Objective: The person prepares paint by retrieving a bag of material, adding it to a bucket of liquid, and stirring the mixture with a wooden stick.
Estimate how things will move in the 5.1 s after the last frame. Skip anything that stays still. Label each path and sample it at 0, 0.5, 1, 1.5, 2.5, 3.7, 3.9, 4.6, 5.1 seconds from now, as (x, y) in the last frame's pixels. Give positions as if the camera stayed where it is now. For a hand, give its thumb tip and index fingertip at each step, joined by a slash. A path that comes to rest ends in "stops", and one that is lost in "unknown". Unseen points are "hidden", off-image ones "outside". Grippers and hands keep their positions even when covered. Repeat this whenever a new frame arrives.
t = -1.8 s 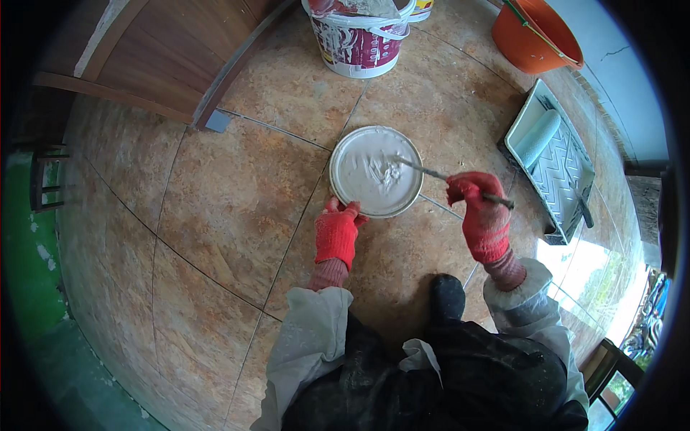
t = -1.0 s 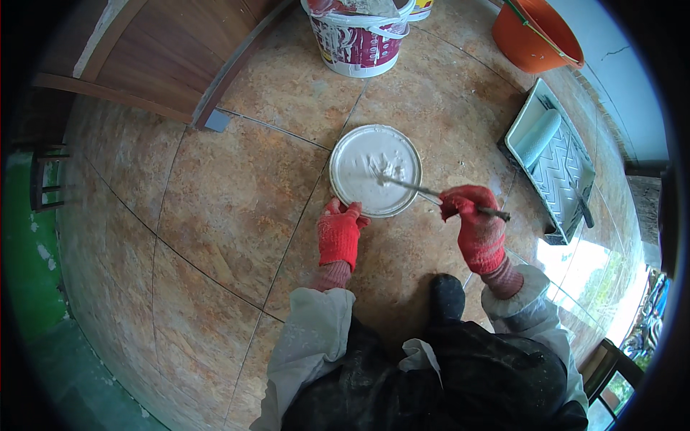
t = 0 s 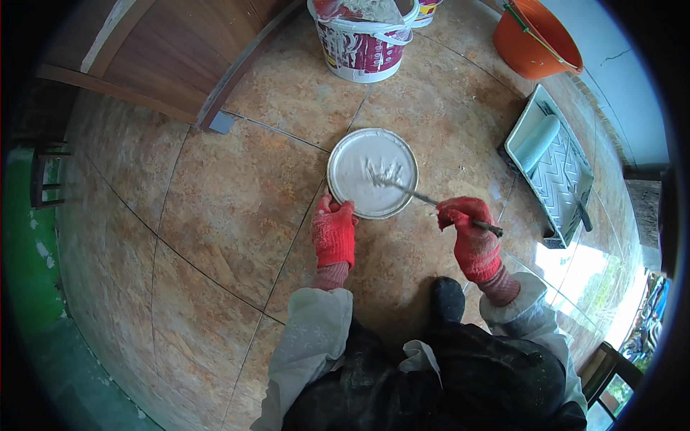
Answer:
thin wooden stirring stick: (437, 204) (388, 211) (380, 223) stops
large orange plastic bag: hidden hidden hidden hidden hidden hidden hidden (627, 145) (534, 126)
left hand: (352, 200)/(340, 194) (317, 190)/(304, 183) (184, 193)/(187, 189) unknown
right hand: (450, 208)/(450, 204) (401, 273)/(385, 254) (427, 263)/(421, 222) unknown

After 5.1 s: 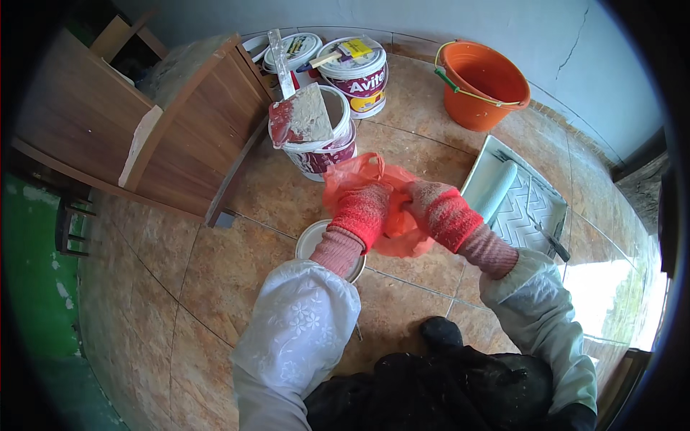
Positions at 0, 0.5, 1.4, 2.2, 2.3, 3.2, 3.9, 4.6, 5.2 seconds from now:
large orange plastic bag: (395, 215) (426, 197) (430, 186) (426, 198) (425, 196) (415, 189) (389, 183) stops
small orange plastic bag of material: hidden hidden hidden hidden hidden hidden (452, 101) (337, 289) (397, 264)
left hand: (381, 203)/(382, 200) (429, 163)/(431, 163) (432, 160)/(428, 161) (426, 164)/(429, 162) (423, 161)/(426, 160) (409, 136)/(401, 138) (403, 125)/(377, 97) (339, 279)/(378, 263) (342, 273)/(364, 259)
right hand: (401, 206)/(398, 194) (446, 173)/(447, 169) (471, 146)/(472, 129) (458, 165)/(456, 161) (465, 160)/(461, 155) (460, 158)/(454, 154) (481, 63)/(477, 68) (304, 328)/(310, 277) (379, 316)/(381, 284)

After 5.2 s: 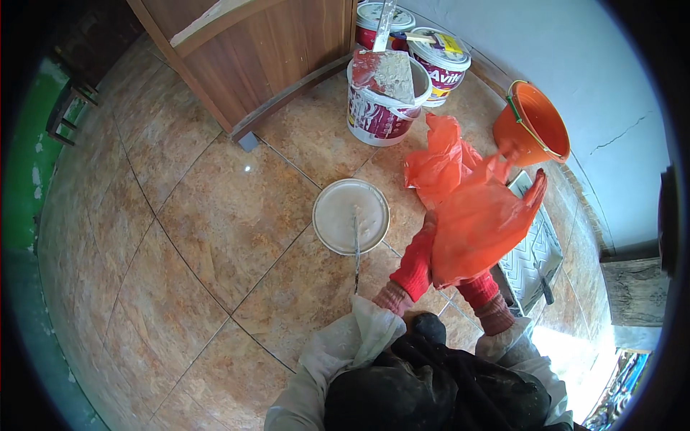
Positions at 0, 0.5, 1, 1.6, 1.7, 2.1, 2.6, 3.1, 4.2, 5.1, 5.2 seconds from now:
small orange plastic bag of material: (482, 224) (435, 231) (423, 244) (405, 248) (404, 247) (389, 254) (409, 228) (381, 219) (455, 292) (338, 231) (332, 226)
left hand: (428, 217)/(444, 213) (398, 224)/(408, 216) (390, 242)/(397, 226) (366, 241)/(378, 227) (379, 252)/(384, 235) (370, 253)/(377, 237) (408, 237)/(408, 222) (374, 228)/(373, 216) (445, 280)/(441, 282) (324, 238)/(329, 223) (323, 236)/(329, 219)
right hand: (444, 275)/(452, 243) (449, 249)/(443, 237) (458, 249)/(448, 239) (436, 256)/(440, 235) (427, 259)/(435, 235) (402, 273)/(413, 244) (436, 227)/(444, 206) (399, 206)/(402, 190) (444, 312)/(460, 289) (355, 228)/(362, 221) (348, 223)/(356, 215)

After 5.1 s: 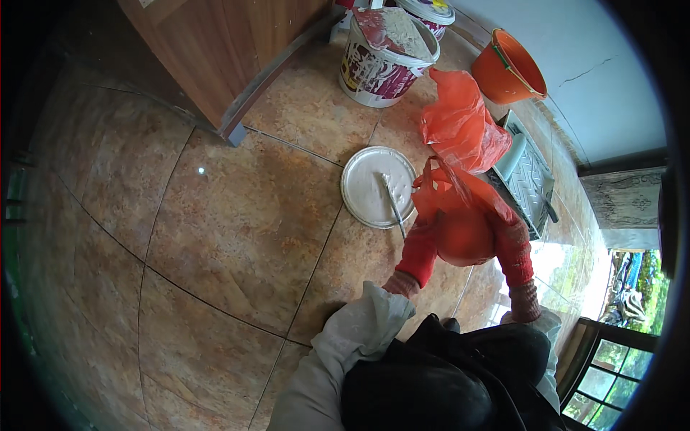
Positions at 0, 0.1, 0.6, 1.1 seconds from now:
small orange plastic bag of material: (461, 218) (455, 214) (449, 207) (441, 198)
left hand: (442, 228)/(440, 211) (441, 226)/(439, 206) (426, 210)/(431, 197) (420, 204)/(428, 193)
right hand: (491, 214)/(487, 203) (486, 210)/(482, 199) (477, 193)/(473, 186) (468, 181)/(465, 174)

